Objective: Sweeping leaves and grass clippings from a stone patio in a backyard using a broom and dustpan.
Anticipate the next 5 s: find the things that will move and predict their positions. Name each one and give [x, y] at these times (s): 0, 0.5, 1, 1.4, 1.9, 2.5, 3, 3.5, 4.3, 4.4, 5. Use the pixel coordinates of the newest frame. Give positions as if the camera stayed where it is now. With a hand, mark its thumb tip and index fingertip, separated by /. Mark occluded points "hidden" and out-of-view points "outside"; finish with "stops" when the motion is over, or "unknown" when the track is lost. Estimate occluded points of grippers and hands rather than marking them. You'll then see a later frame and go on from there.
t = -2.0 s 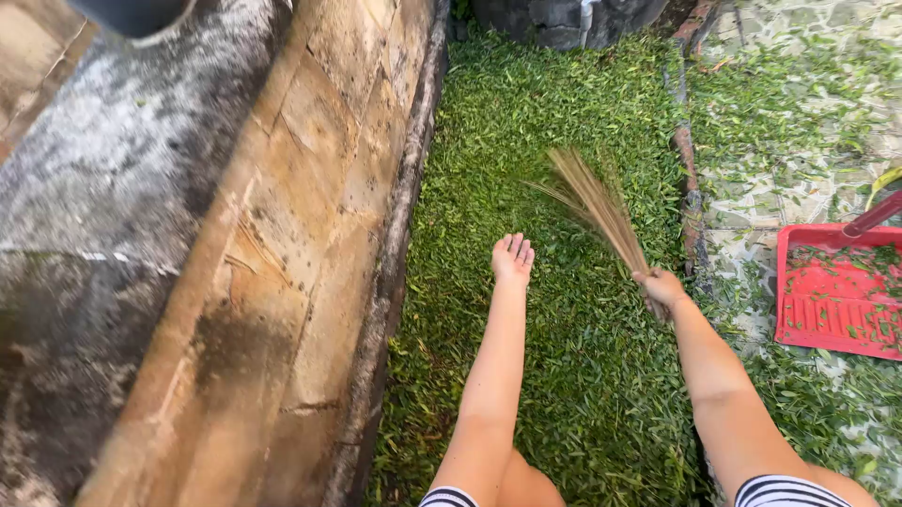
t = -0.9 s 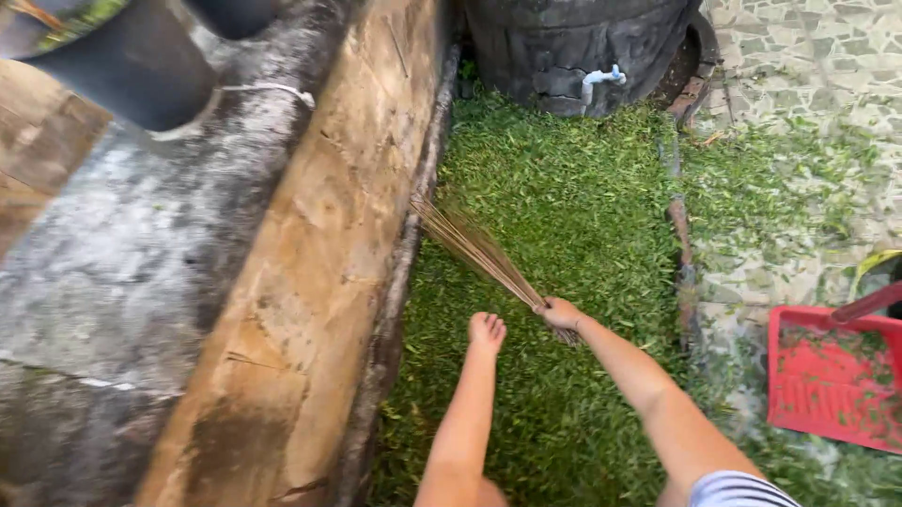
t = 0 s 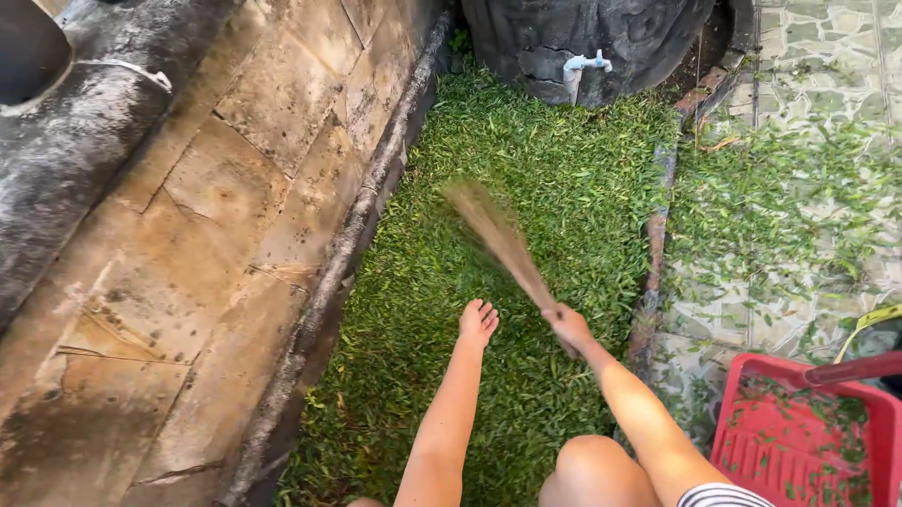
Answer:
straw hand broom: [516, 261] [624, 212] [630, 264] [535, 232] [523, 202] [506, 213] [499, 225] [462, 243] [514, 202] [555, 198] [564, 234]
left hand: [478, 296]/[482, 295] [493, 293]/[497, 293] [458, 290]/[461, 291] [449, 296]/[456, 297] [435, 298]/[443, 298] [429, 301]/[438, 300] [431, 301]/[440, 299] [427, 300]/[436, 299] [436, 300]/[444, 297] [439, 299]/[448, 297] [446, 300]/[453, 299]
right hand: [544, 310]/[548, 309] [596, 287]/[599, 297] [619, 323]/[630, 330] [542, 302]/[545, 301] [521, 256]/[528, 265] [503, 262]/[517, 267] [504, 272]/[515, 278] [483, 288]/[493, 288] [515, 241]/[516, 249] [529, 237]/[528, 245] [577, 284]/[589, 285]

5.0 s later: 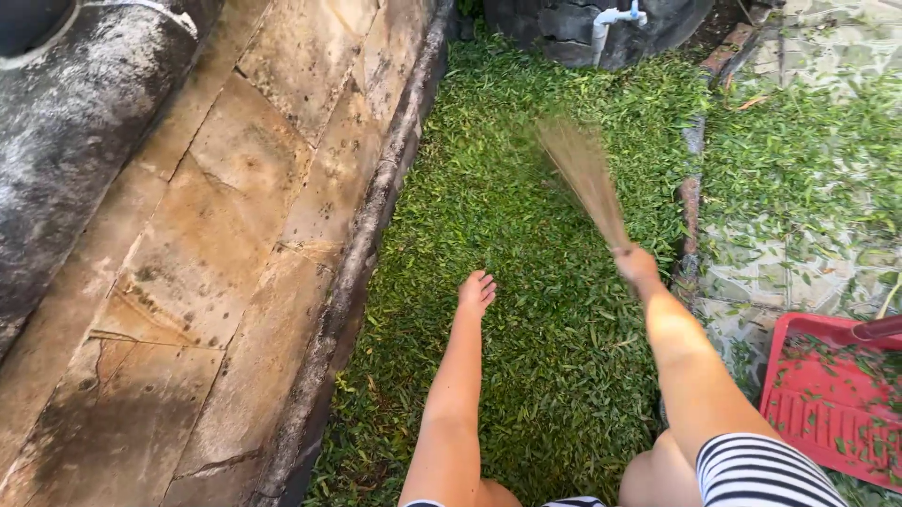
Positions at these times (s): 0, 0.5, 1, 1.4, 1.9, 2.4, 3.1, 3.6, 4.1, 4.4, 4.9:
straw hand broom: [598, 197] [609, 184] [638, 164] [677, 172] [551, 163] [616, 169] [734, 196] [739, 191] [709, 214] [522, 231] [595, 183]
left hand: [481, 269]/[486, 269] [493, 265]/[498, 266] [488, 267]/[493, 264] [486, 271]/[491, 268] [483, 278]/[486, 276] [482, 280]/[487, 279] [501, 277]/[503, 277] [504, 279]/[509, 279] [503, 282]/[506, 281] [501, 280]/[504, 280] [488, 279]/[493, 277]
right hand: [613, 247]/[624, 248] [611, 223]/[618, 230] [617, 217]/[624, 226] [626, 213]/[629, 223] [568, 204]/[568, 209] [626, 212]/[622, 225] [687, 259]/[694, 266] [699, 244]/[694, 255] [675, 267]/[663, 273] [547, 268]/[543, 269] [575, 235]/[574, 244]

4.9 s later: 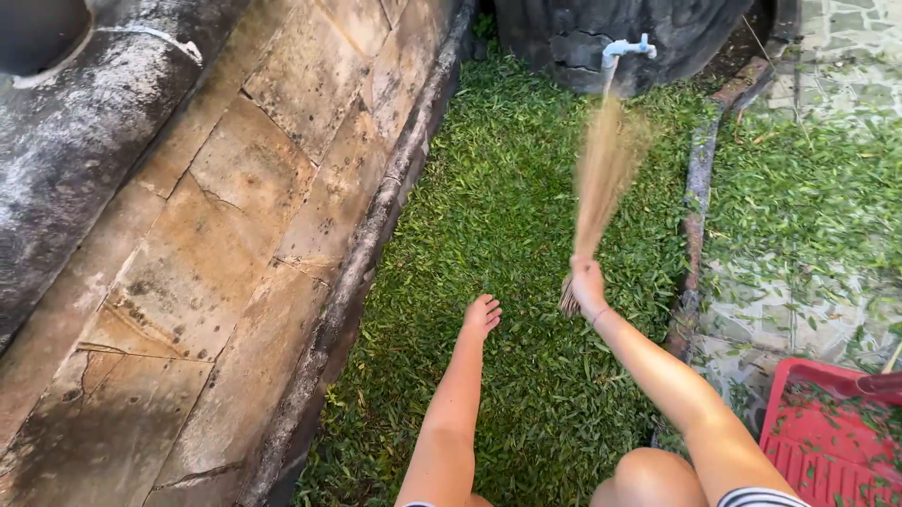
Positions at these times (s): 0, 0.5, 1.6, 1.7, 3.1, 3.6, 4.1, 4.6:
straw hand broom: [596, 204] [604, 192] [478, 167] [489, 153] [493, 119] [474, 100] [489, 105] [518, 148]
left hand: [488, 292]/[493, 291] [478, 285]/[483, 284] [433, 249]/[443, 250] [434, 250]/[442, 249] [430, 262]/[442, 262] [426, 267]/[437, 266] [426, 267]/[436, 268] [445, 265]/[455, 266]
right hand: [575, 254]/[574, 263] [611, 235]/[608, 249] [472, 206]/[465, 215] [470, 209]/[457, 223] [474, 147]/[461, 155] [465, 115]/[456, 123] [485, 120]/[473, 132] [515, 184]/[508, 195]

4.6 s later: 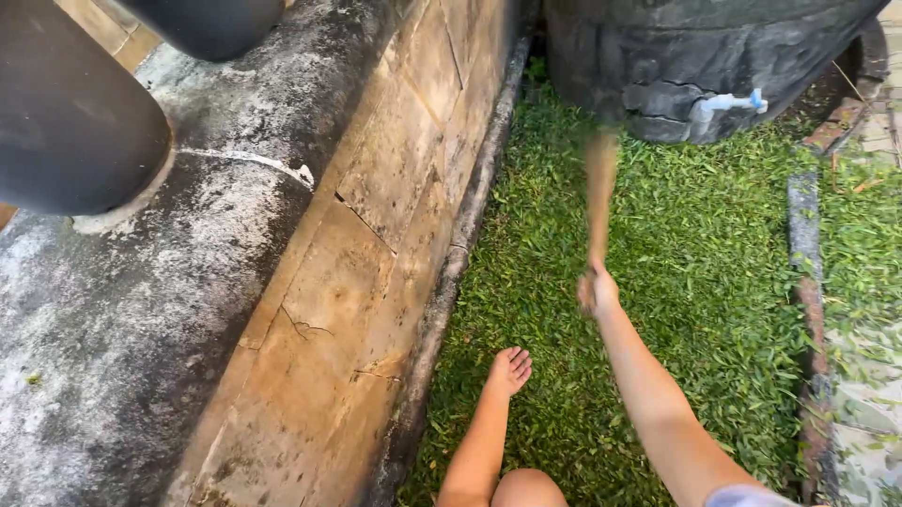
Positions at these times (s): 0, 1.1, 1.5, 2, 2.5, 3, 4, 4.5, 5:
straw hand broom: [599, 214] [726, 292] [810, 306] [615, 285] [591, 251] [621, 252] [885, 292] [848, 307] [629, 317]
left hand: [513, 341]/[522, 341] [621, 297]/[625, 298] [644, 315]/[645, 316] [579, 314]/[585, 323] [557, 314]/[572, 325] [561, 314]/[580, 328] [612, 317]/[617, 324] [611, 323]/[618, 329] [596, 325]/[596, 337]
right hand: [596, 255]/[587, 266] [719, 348]/[704, 361] [748, 357]/[725, 372] [639, 339]/[637, 357] [597, 292]/[593, 314] [616, 296]/[602, 313] [806, 331]/[785, 344] [778, 352]/[758, 362] [644, 378]/[643, 393]

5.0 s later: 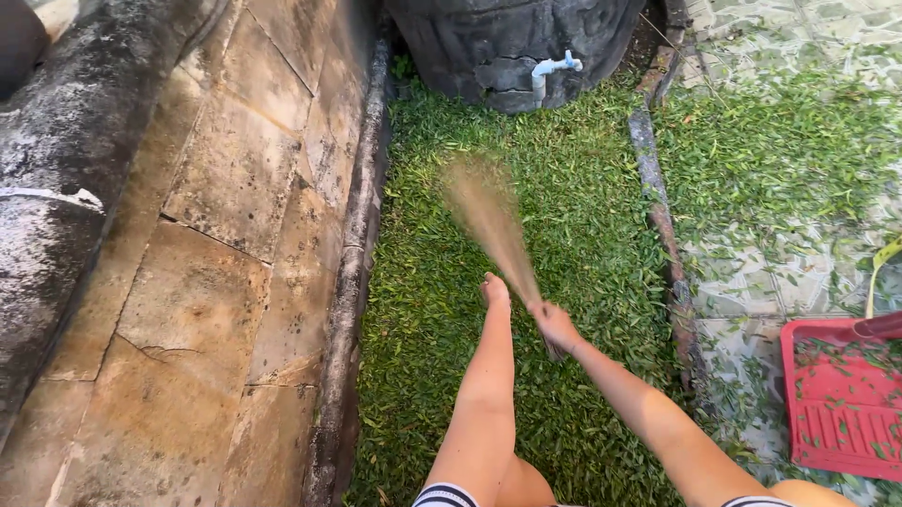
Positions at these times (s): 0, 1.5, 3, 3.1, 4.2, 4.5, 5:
straw hand broom: [507, 253] [418, 81] [473, 10] stops
left hand: [486, 269]/[493, 282] [355, 237]/[376, 244] [401, 141]/[403, 147] [399, 139]/[401, 146] [406, 128]/[404, 128] [396, 139]/[397, 140] [389, 129]/[384, 121]
right hand: [533, 300]/[539, 316] [428, 127]/[432, 164] outside outside outside outside/[441, 2] [440, 14]/[443, 19]

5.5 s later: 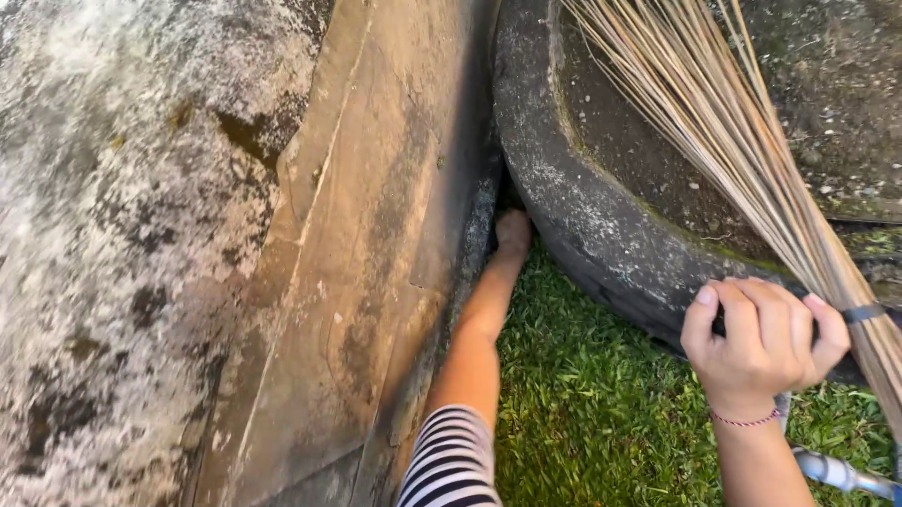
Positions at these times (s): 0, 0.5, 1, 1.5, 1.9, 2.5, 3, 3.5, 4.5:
left hand: [522, 219]/[523, 222] [530, 288]/[526, 289] [573, 342]/[568, 341] [625, 352]/[620, 340] [521, 240]/[516, 240] [587, 296]/[588, 290] [641, 366]/[637, 372] [537, 272]/[530, 289] [516, 275]/[512, 245]
right hand: [719, 295]/[724, 306] [727, 301]/[724, 305] [733, 314]/[735, 320] [730, 303]/[730, 305] [743, 287]/[742, 302] [741, 285]/[743, 293] [739, 304]/[745, 301] [757, 308]/[761, 308] [766, 296]/[770, 303]

